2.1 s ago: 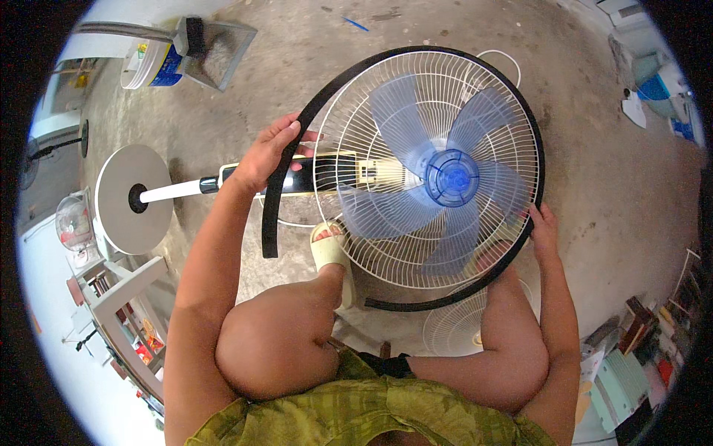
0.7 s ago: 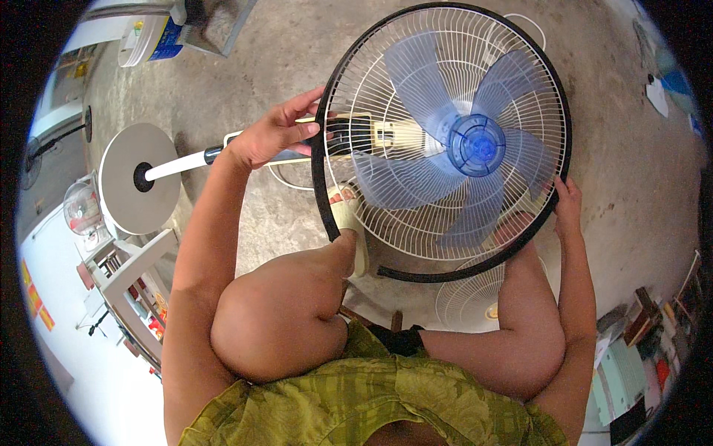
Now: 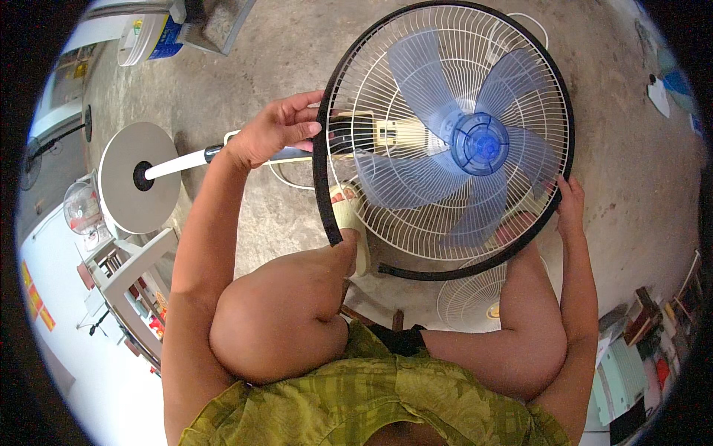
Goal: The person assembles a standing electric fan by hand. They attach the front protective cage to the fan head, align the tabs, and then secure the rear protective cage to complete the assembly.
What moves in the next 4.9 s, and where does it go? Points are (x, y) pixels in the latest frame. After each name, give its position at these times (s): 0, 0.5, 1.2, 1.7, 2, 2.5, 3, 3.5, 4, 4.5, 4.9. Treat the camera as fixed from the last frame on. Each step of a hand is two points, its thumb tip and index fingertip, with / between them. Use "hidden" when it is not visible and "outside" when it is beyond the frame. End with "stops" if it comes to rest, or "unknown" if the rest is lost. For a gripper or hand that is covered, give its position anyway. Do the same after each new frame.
black plastic rim ring: (444, 140) (448, 144) (454, 144) (450, 138) (454, 133) (455, 133) (453, 134) (451, 138) (454, 143) (453, 140) (459, 146)
left hand: (320, 126)/(332, 97) (328, 160)/(326, 102) (338, 155)/(332, 118) (332, 148)/(328, 131) (330, 148)/(326, 131) (332, 151)/(326, 135) (329, 153)/(326, 137) (331, 152)/(328, 137) (323, 151)/(322, 135) stops
right hand: (559, 176)/(554, 169) (560, 171)/(553, 169) (547, 179)/(545, 173) (546, 171)/(548, 165) (554, 169)/(558, 161) (557, 169)/(552, 165) (558, 169)/(552, 167) (553, 178)/(550, 176) (550, 177)/(542, 177) (541, 186)/(541, 178) (541, 193)/(539, 180)

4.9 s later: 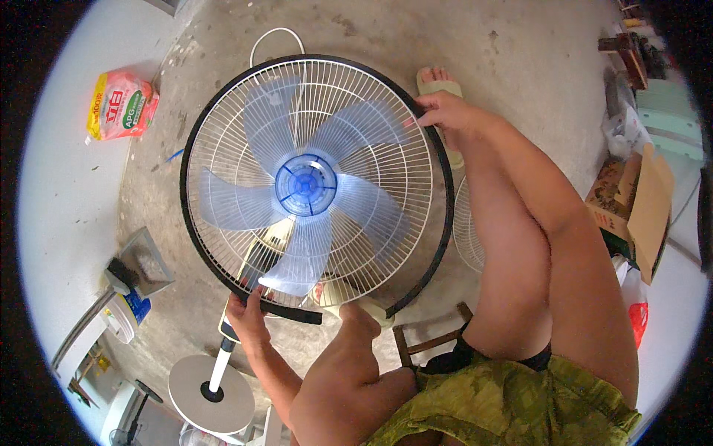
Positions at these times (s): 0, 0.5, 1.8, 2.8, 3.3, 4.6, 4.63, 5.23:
black plastic rim ring: (317, 188) (317, 190) (309, 195) (307, 198) (308, 202) (305, 207) stops
left hand: (256, 291)/(250, 280) (255, 290)/(250, 280) (258, 282)/(251, 273) (257, 279)/(254, 273) (257, 279)/(254, 270) (266, 285)/(258, 274) (267, 286)/(260, 274) (279, 297)/(276, 283)
right hand: (418, 122)/(408, 116) (415, 123)/(404, 118) (430, 172)/(425, 168) (419, 226)/(416, 212) (421, 222)/(415, 210) (417, 238)/(417, 235) stops

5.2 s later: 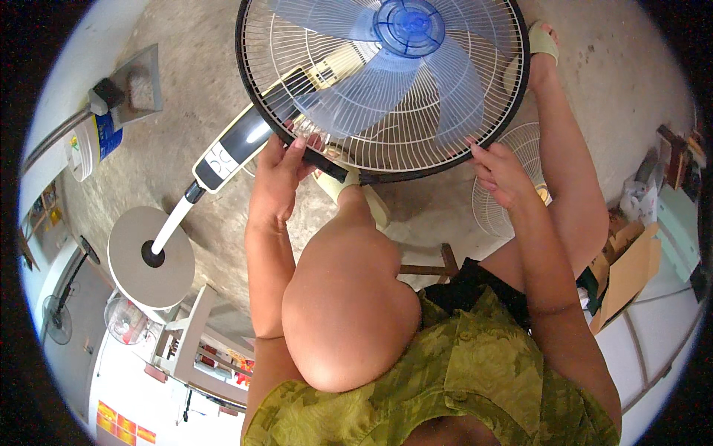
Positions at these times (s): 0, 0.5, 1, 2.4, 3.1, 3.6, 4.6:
black plastic rim ring: (382, 56) (383, 57) (383, 61) (383, 63) (383, 62) (387, 55) (377, 37)
left hand: (300, 137)/(298, 124) (310, 138)/(298, 124) (314, 149)/(313, 140) (325, 152)/(340, 158) (328, 155)/(344, 160) (327, 157)/(344, 161) (312, 142)/(315, 150)
right hand: (472, 143)/(472, 149) (470, 149)/(474, 151) (468, 151)/(467, 148) (453, 155)/(451, 165) (448, 155)/(446, 165) (447, 154)/(443, 163) (562, 222)/(563, 218)

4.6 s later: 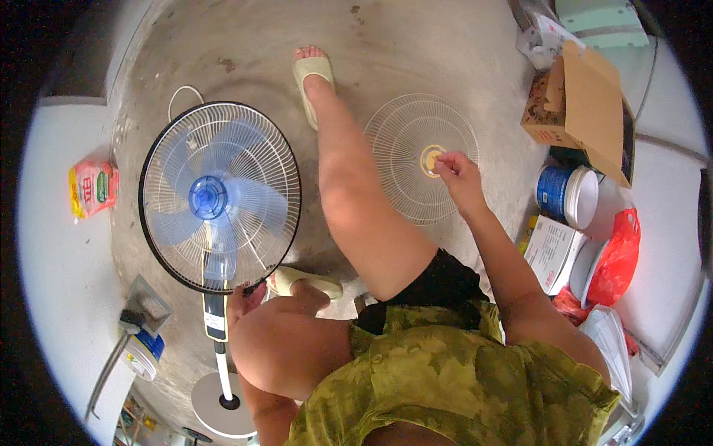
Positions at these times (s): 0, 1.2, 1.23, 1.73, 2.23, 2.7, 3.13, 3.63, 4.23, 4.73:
black plastic rim ring: (221, 197) (207, 211) (207, 211) (208, 209) (221, 203) (224, 194) (223, 197) (221, 200) (217, 204) (216, 204)
white wire front grille with yellow badge: (423, 159) (414, 166) (414, 166) (413, 162) (429, 115) (449, 76) (417, 57) (396, 10) (265, 136) (247, 179)
left hand: (243, 284)/(251, 285) (231, 298)/(240, 299) (232, 297)/(241, 298) (234, 297)/(242, 300) (246, 290)/(260, 290) (255, 279)/(265, 276) (255, 277)/(264, 274) (258, 275)/(265, 272) (245, 262)/(252, 253) (247, 268)/(250, 255)
right hand: (432, 172)/(433, 166) (458, 218)/(443, 222) (458, 218)/(443, 222) (465, 211)/(448, 215) (495, 158)/(485, 153) (524, 86)/(515, 90) (489, 19)/(482, 38) outside (368, 129)/(354, 134) (321, 167)/(315, 182)

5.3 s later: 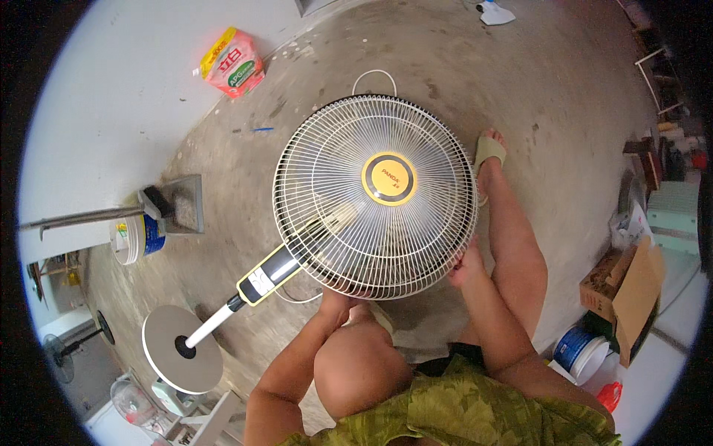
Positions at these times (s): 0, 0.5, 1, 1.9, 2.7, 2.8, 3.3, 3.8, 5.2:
right hand: (471, 234)/(452, 236) (467, 240)/(449, 242) (466, 240)/(451, 244) (461, 237)/(454, 252) (463, 173)/(467, 173) (460, 174)/(465, 171) (463, 171)/(468, 167) (453, 163)/(458, 159) (452, 143)/(461, 140)

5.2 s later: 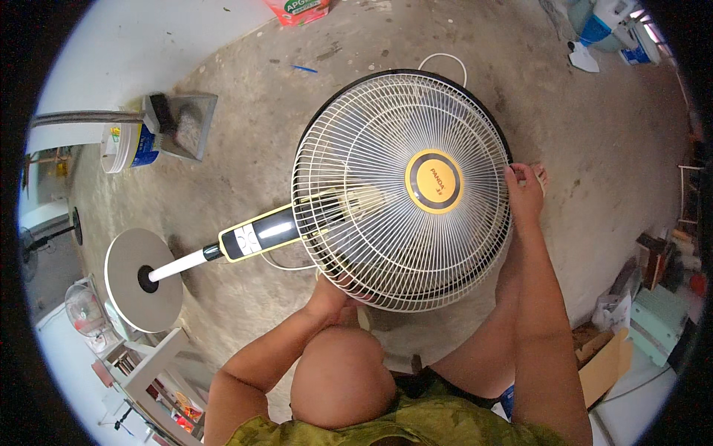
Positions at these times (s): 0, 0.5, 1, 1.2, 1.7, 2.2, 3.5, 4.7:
right hand: (506, 168)/(514, 168) (528, 167)/(535, 161) (523, 170)/(528, 170) (493, 160)/(497, 152) (522, 177)/(520, 177) (514, 146)/(514, 144) (481, 118)/(498, 128) (453, 88)/(473, 103)

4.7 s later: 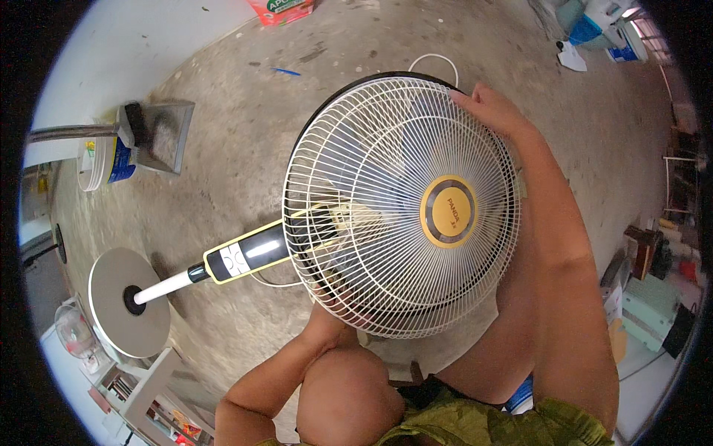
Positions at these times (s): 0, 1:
right hand: (453, 94)/(471, 109) (455, 74)/(482, 89)

